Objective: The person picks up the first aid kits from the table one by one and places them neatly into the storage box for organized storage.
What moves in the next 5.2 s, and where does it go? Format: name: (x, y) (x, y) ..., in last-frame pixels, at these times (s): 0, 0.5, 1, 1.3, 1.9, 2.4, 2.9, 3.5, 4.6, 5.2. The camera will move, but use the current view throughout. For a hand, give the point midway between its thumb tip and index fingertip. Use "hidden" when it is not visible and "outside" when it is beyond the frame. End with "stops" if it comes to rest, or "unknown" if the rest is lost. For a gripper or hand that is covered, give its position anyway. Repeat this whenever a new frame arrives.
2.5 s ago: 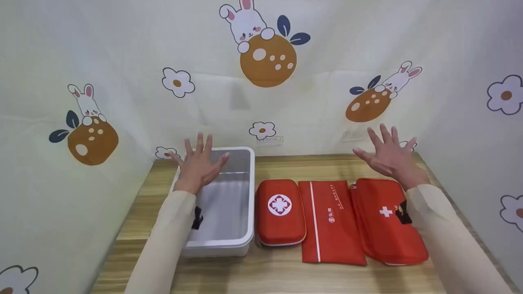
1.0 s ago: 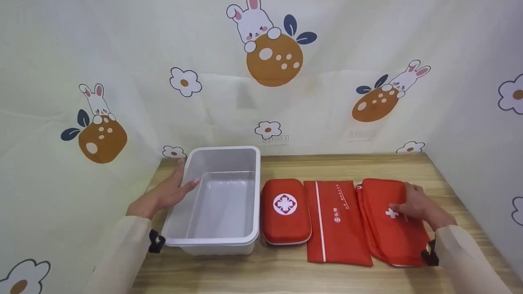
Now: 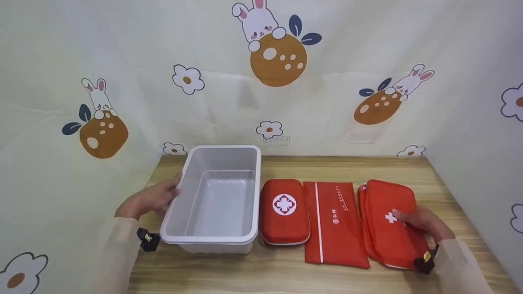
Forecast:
large red zippered first aid kit with white cross: (393, 222) (395, 224) (397, 225) (397, 225) (402, 218) (400, 209) (381, 205) (356, 206) (313, 196) (290, 192)

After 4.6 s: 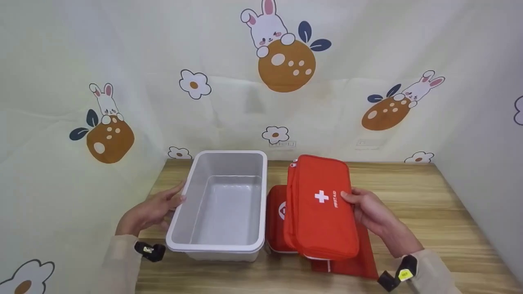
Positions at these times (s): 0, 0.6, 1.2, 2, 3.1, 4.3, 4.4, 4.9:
large red zippered first aid kit with white cross: (322, 204) (298, 200) (271, 196) (244, 192) (224, 199) (215, 205) stops
right hand: (334, 194) (315, 189) (289, 183) (260, 179) (237, 185) (224, 194) stops

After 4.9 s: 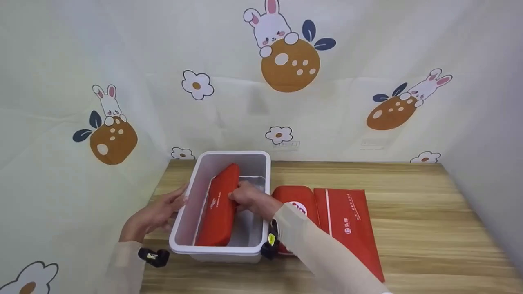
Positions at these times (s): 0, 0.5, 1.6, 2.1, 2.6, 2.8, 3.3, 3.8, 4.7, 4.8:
large red zippered first aid kit with white cross: (218, 207) (220, 207) (232, 215) stops
right hand: (225, 197) (228, 199) (230, 194) (230, 181) (251, 179) (259, 183) (276, 185) (302, 193) (346, 208) (349, 209)

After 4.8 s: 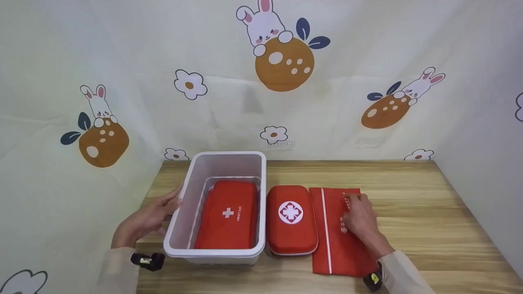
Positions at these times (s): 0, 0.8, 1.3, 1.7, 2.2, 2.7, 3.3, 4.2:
flat red pouch with white stripe: (340, 229) (340, 229) (342, 229) (342, 229) (342, 226) (342, 222) (345, 220) (326, 205)
right hand: (344, 208) (351, 222) (355, 221) (357, 219) (355, 209) (352, 204) (352, 196) (338, 180)

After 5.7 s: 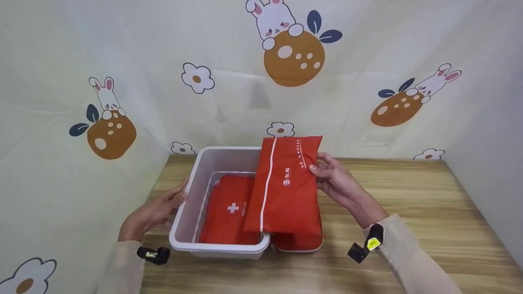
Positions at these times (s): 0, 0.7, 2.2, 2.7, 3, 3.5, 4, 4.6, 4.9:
flat red pouch with white stripe: (286, 185) (265, 182) (225, 196) (223, 199) (224, 201) (230, 206) stops
right hand: (307, 164) (285, 163) (236, 172) (228, 179) (229, 185) (237, 190) (232, 193) (239, 175) (245, 175)

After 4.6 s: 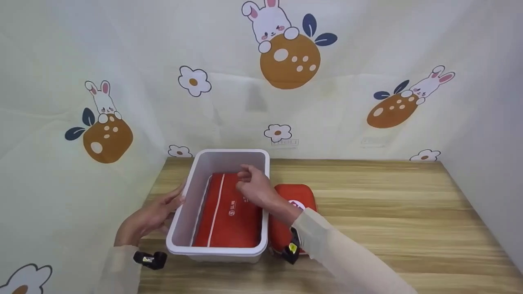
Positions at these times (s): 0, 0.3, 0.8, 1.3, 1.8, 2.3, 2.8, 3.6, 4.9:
right hand: (236, 178) (242, 178) (260, 177) (284, 189) (296, 199) (298, 204) (297, 205) (296, 207) (310, 199)

